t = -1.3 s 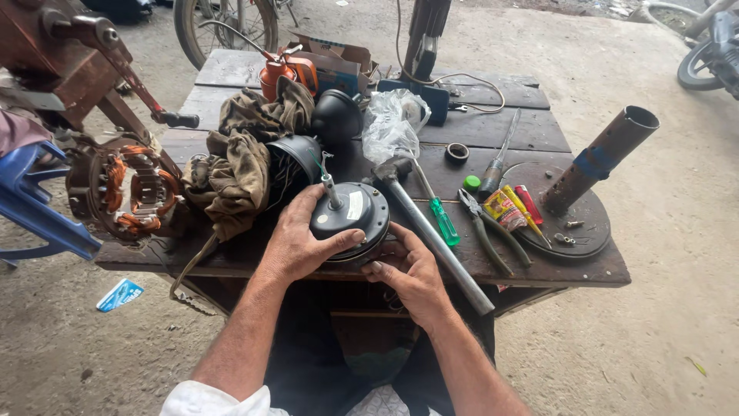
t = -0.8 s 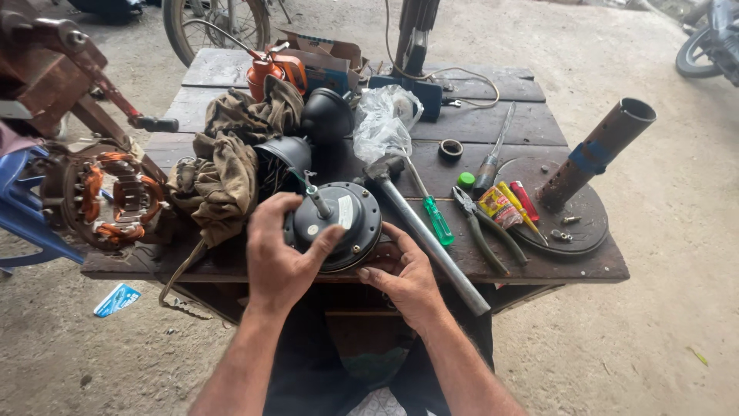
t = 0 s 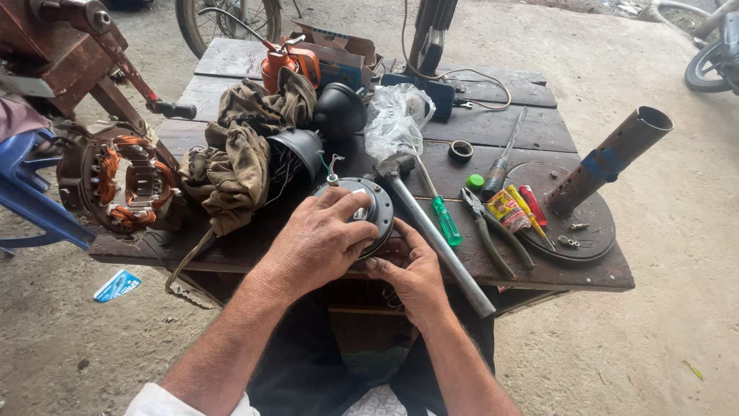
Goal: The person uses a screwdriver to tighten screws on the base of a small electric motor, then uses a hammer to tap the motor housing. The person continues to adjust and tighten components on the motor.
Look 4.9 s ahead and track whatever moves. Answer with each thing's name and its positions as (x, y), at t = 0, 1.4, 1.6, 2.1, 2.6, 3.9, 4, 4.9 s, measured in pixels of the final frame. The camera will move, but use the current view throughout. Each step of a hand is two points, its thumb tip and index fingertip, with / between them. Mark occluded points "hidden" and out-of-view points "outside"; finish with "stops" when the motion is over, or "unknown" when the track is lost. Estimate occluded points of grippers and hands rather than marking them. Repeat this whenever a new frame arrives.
round black electric motor: (357, 215) (354, 215) (354, 215) (346, 222) (335, 217) (321, 230) stops
green-handled screwdriver: (438, 202) (438, 202) (438, 202) (438, 202) (432, 203) (497, 216) (482, 215) (476, 219)
left hand: (370, 245)/(369, 236) (367, 251)/(369, 244) (361, 250)/(370, 242) (357, 276)/(329, 202) (346, 276)/(327, 200) (333, 282)/(290, 198) (334, 282)/(293, 200) (336, 281)/(297, 201)
right hand: (366, 264)/(384, 221) (365, 266)/(382, 223) (365, 266)/(382, 223) (403, 240)/(409, 215) (414, 217)/(418, 206) (553, 236)/(469, 168) (541, 227)/(478, 138) (543, 232)/(468, 156)

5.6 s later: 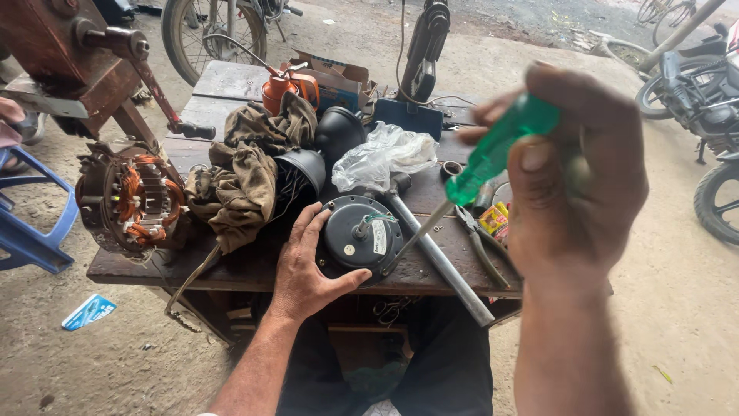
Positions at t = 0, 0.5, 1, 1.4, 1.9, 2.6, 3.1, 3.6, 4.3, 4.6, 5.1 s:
green-handled screwdriver: (462, 190) (485, 215) (494, 207) (458, 223) (471, 226) (491, 248) (483, 247) (482, 226) (497, 225) (539, 248) (490, 240)
left hand: (369, 276)/(329, 213) (371, 281)/(333, 210) (372, 283)/(344, 203) (369, 283)/(337, 205) (364, 284)/(329, 206) (366, 287)/(333, 212) (367, 286)/(331, 211) (368, 287)/(333, 213) (368, 286)/(330, 213) (374, 285)/(317, 223) (373, 281)/(343, 217)
right hand: (527, 147)/(542, 96) (530, 161)/(543, 148) (615, 74)/(558, 78) (560, 136)/(510, 179) (561, 129)/(511, 154) (602, 152)/(538, 181) (621, 128)/(564, 145) (613, 163)/(542, 161) (618, 177)/(565, 164) (723, 208)/(628, 184) (640, 190)/(561, 172)

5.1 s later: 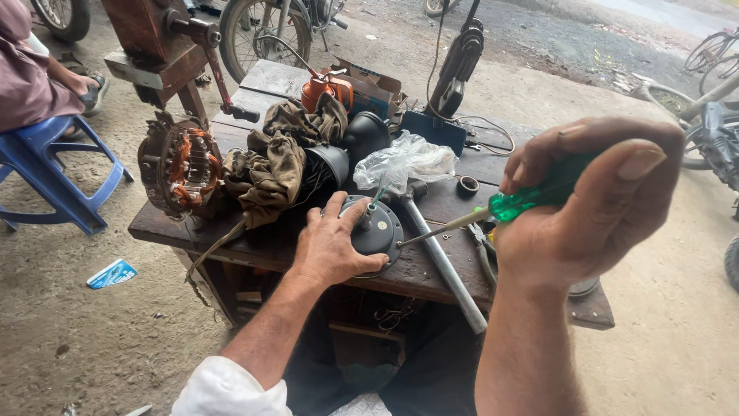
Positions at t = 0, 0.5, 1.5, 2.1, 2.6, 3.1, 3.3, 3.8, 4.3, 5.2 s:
green-handled screwdriver: (502, 207) (494, 193) (479, 174) (479, 159) (471, 168) (490, 158) (476, 149) (482, 168) (488, 167) (480, 165)
right hand: (646, 158)/(577, 151) (602, 135)/(542, 143) (549, 109)/(510, 117) (547, 75)/(504, 107) (546, 94)/(507, 123) (551, 74)/(508, 105) (542, 69)/(497, 98) (549, 101)/(513, 123) (564, 92)/(517, 119) (566, 95)/(515, 106)

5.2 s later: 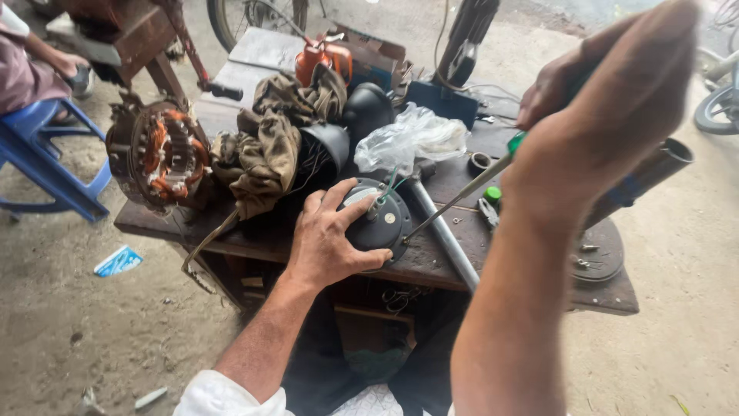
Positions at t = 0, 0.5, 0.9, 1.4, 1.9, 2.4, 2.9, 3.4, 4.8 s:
green-handled screwdriver: (516, 148) (587, 189) (547, 163) (503, 161) (485, 163) (494, 151) (488, 141) (490, 168) (501, 144)
left hand: (384, 259)/(371, 201) (387, 250)/(347, 213) (387, 246)/(358, 190) (385, 250)/(359, 194) (386, 255)/(368, 195) (384, 253)/(367, 195) (383, 253)/(366, 195) (383, 253)/(364, 196) (384, 253)/(361, 200)
right hand: (655, 47)/(565, 66) outside/(689, 117) outside/(632, 77) (664, 60)/(557, 90) (620, 48)/(531, 100) (624, 37)/(540, 89) outside/(523, 56) outside/(576, 35) (627, 19)/(550, 52)

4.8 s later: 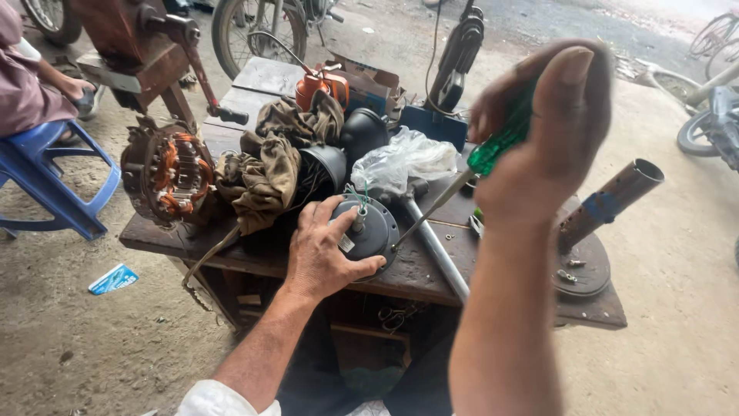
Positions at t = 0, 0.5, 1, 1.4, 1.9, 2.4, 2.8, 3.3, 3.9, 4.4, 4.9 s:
green-handled screwdriver: (483, 161) (476, 189) (502, 185) (473, 190) (471, 196) (449, 189) (454, 208) (445, 197) (458, 168) (433, 179) (438, 188)
left hand: (380, 267)/(358, 215) (382, 266)/(358, 214) (378, 252)/(344, 214) (374, 252)/(341, 212) (374, 252)/(342, 214) (374, 259)/(352, 202) (376, 263)/(357, 201) (377, 262)/(357, 201) (370, 272)/(354, 201) stops
right hand: (579, 59)/(521, 83) (589, 98)/(551, 94) (668, 133)/(577, 111) (616, 115)/(525, 122) (624, 116)/(530, 119) (567, 80)/(492, 128) (554, 80)/(515, 88) (541, 65)/(516, 67) (542, 64)/(489, 104) (525, 93)/(448, 118) (523, 87)/(462, 126)

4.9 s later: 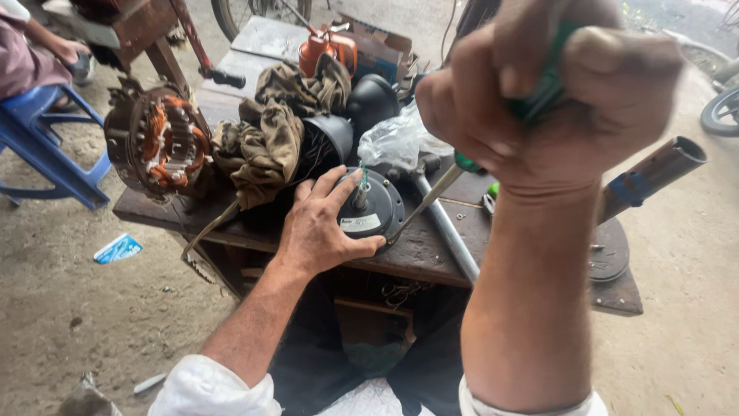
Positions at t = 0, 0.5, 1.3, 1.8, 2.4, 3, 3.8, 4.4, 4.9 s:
green-handled screwdriver: (468, 161) (478, 146) (466, 156) (495, 133) (494, 177) (468, 180) (475, 171) (490, 147) (499, 152)
left hand: (378, 246)/(358, 173) (376, 248)/(356, 176) (376, 247)/(356, 175) (376, 246)/(353, 178) (376, 243)/(352, 176) (379, 244)/(354, 177) (378, 245)/(353, 179) (380, 197)/(372, 189) (373, 209)/(355, 178)
right hand: (595, 28)/(504, 83) (583, 27)/(509, 57) (604, 1)/(509, 67) outside/(553, 11) (666, 49)/(595, 61) (604, 37)/(559, 32) (614, 28)/(553, 40) (614, 56)/(539, 65) (647, 65)/(551, 74)

